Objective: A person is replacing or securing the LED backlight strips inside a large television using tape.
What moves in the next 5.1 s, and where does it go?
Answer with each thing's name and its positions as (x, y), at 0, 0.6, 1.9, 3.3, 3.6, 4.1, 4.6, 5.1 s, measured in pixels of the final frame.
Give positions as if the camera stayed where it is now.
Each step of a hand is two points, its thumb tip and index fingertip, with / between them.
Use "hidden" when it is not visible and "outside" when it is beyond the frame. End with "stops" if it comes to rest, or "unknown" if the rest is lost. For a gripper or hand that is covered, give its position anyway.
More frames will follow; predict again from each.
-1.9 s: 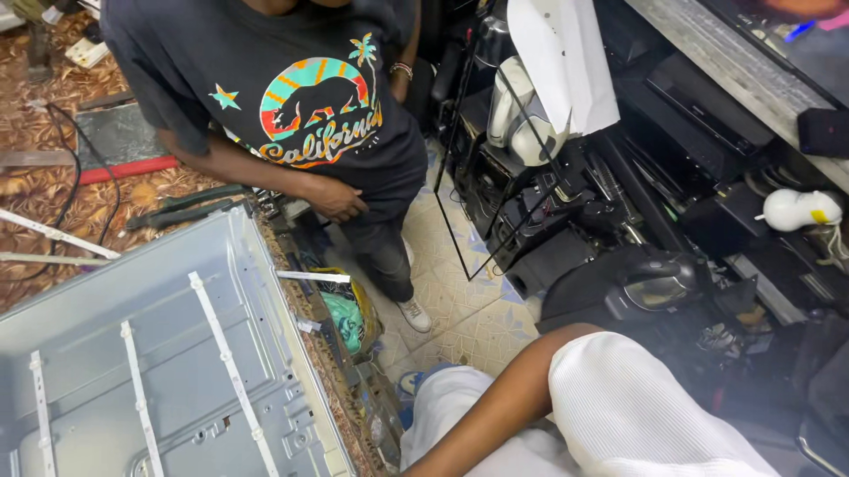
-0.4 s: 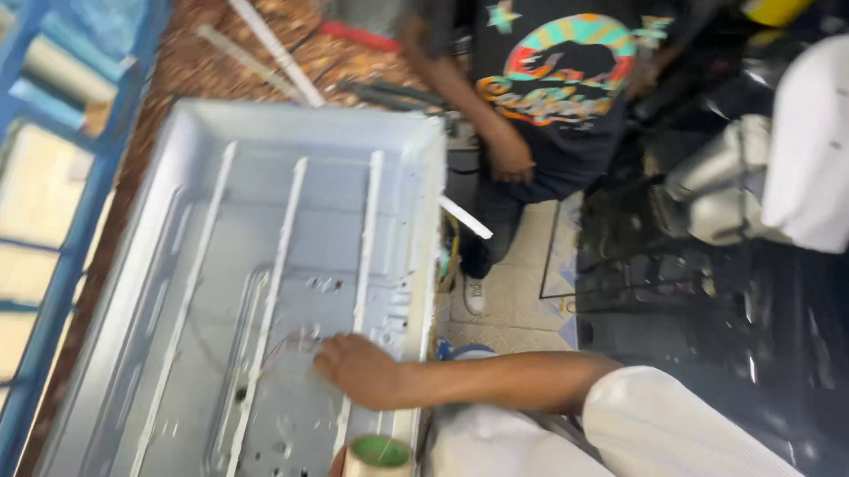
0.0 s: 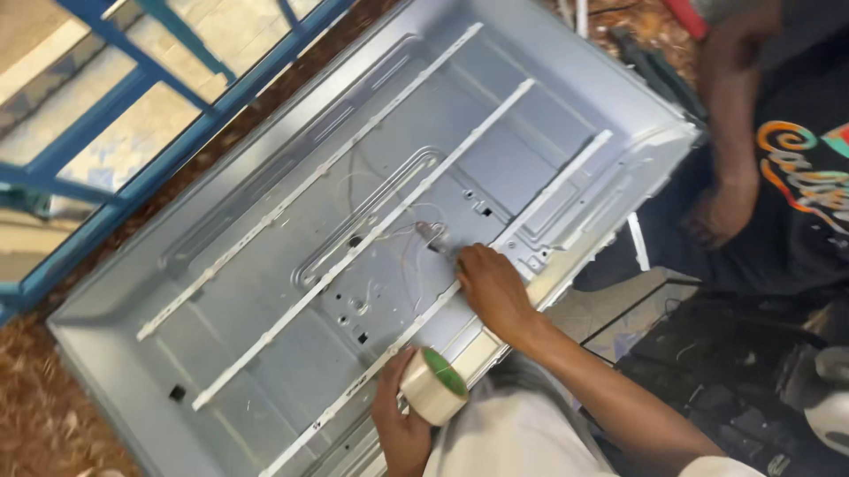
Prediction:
clear tape roll with green core: (434, 386) (439, 366) (434, 360) (432, 361) (433, 361) (432, 369) (421, 395) (424, 436)
small clear-handled screwdriver: (442, 249) (497, 253) (425, 285) (431, 275) (435, 289) (429, 296) (421, 303) (412, 304)
left hand: (415, 384)/(411, 353) (420, 374)/(422, 332) (415, 350)/(416, 330) (417, 349)/(417, 332) (415, 349)/(417, 332) (419, 359)/(419, 342) (413, 392)/(409, 382) (402, 436)/(417, 417)
right hand: (460, 276)/(464, 271) (494, 281)/(499, 287) (415, 307)/(422, 308) (417, 302)/(424, 304) (424, 312)/(427, 313) (421, 316)/(426, 319) (426, 315)/(414, 330) (416, 321)/(414, 337)

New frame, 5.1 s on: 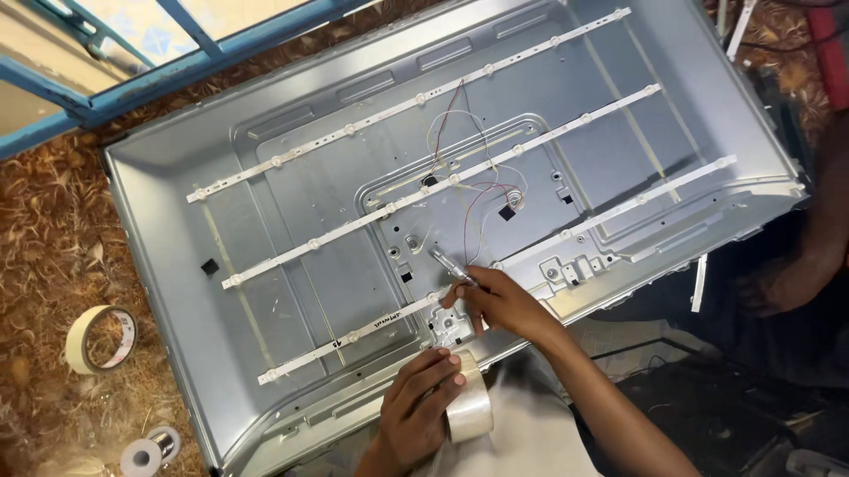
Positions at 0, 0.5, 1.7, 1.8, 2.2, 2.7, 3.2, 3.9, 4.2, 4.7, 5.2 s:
clear tape roll with green core: (467, 397) (481, 413) (649, 286) (645, 294) (609, 334) (584, 339) (569, 313) (612, 284) (692, 238) (708, 203) (661, 215)
small clear-handled screwdriver: (459, 272) (543, 256) (665, 101) (679, 98) stops
left hand: (444, 393)/(461, 378) (457, 404)/(480, 392) (625, 279)/(636, 266) (630, 285)/(635, 277) (610, 322)/(617, 312) (589, 321)/(597, 318) (564, 300)/(554, 267) (585, 248)/(586, 257) (672, 191)/(669, 202) (676, 164)/(677, 171) (639, 174)/(638, 183)
right hand: (460, 289)/(453, 305) (551, 277)/(537, 280) (695, 122)/(683, 102) (689, 119)/(684, 107) (588, 272)/(566, 283) (577, 271)/(566, 279) (579, 266)/(567, 274) (654, 264)/(609, 230) (746, 297)/(693, 250) (661, 207)/(674, 182) (659, 211)/(676, 178)

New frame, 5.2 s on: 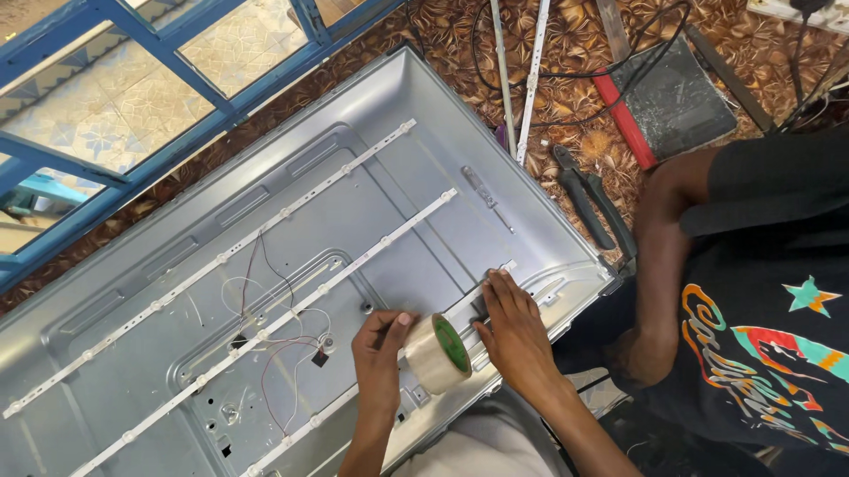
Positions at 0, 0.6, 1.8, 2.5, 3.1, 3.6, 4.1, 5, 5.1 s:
clear tape roll with green core: (438, 354) (449, 354) (468, 326) (474, 281) (469, 249) stops
left hand: (405, 316)/(414, 321) (420, 321)/(424, 329) (338, 225)/(345, 229) (368, 142)/(367, 143) (362, 137)/(359, 138) (365, 135)/(361, 139) (365, 138)/(361, 141) (365, 140)/(346, 136) (361, 140)/(349, 141)
right hand: (474, 321)/(483, 284) (471, 325)/(481, 289) (474, 360)/(493, 356) (476, 280)/(485, 257) (466, 246)/(477, 225) (466, 247)/(476, 229) (458, 244)/(467, 228) stops

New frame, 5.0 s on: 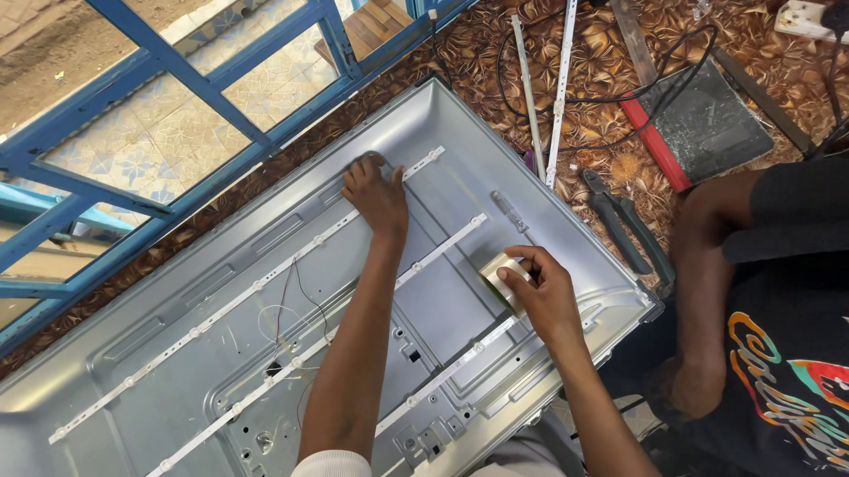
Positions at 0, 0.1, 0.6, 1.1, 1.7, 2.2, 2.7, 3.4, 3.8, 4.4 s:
left hand: (400, 169)/(382, 166) (396, 169)/(385, 171) (406, 175)/(406, 170) (422, 177)/(404, 155) (405, 182)/(408, 178) (410, 179)/(413, 166) (408, 173)/(408, 168) (401, 188)/(401, 175) (418, 218)/(430, 196) (444, 249)/(464, 230)

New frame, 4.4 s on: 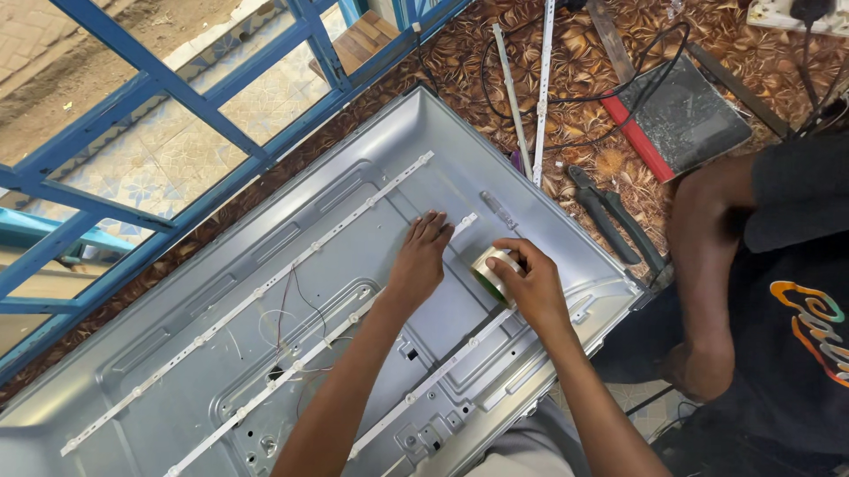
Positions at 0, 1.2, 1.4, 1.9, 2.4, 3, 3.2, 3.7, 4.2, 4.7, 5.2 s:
left hand: (433, 249)/(453, 230) (451, 235)/(454, 232) (453, 231)/(454, 232) (456, 239)/(455, 229) (452, 252)/(455, 227) (451, 241)/(447, 236) (460, 232)/(454, 229) (456, 237)/(452, 232) (449, 261)/(457, 243) (455, 281)/(473, 252) (461, 281)/(472, 252)
right hand: (490, 261)/(495, 246) (488, 260)/(494, 244) (488, 260)/(494, 244) (489, 260)/(495, 244) (493, 261)/(501, 246) (492, 262)/(501, 247) (491, 262)/(500, 247) (495, 263)/(504, 248) (497, 261)/(504, 247) (493, 304)/(505, 246) (500, 295)/(515, 244)

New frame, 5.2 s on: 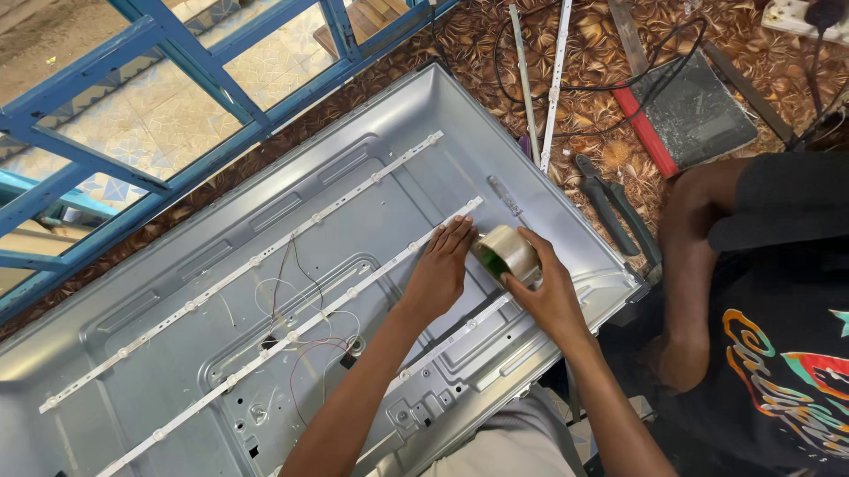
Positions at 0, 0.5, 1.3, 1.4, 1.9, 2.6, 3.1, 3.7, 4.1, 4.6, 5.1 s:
clear tape roll with green core: (507, 257) (508, 259) (507, 257) (507, 257) (533, 287) (559, 330) (562, 325) stops
left hand: (462, 261)/(475, 232) (497, 309)/(486, 311) (499, 308)/(477, 232) (499, 307)/(478, 234) (500, 306)/(476, 234) (504, 309)/(483, 237) (504, 310)/(482, 237) (503, 313)/(504, 269) (511, 294)/(509, 268) (497, 258)/(485, 237) (487, 250)/(487, 235)
right hand: (502, 276)/(520, 226) (499, 279)/(518, 227) (501, 282)/(516, 228) (501, 282)/(515, 228) (521, 296)/(528, 251) (530, 297)/(535, 310) (533, 290)/(542, 308) (529, 289)/(539, 307) (527, 288)/(533, 302) (536, 289)/(538, 299) (536, 289)/(538, 301)

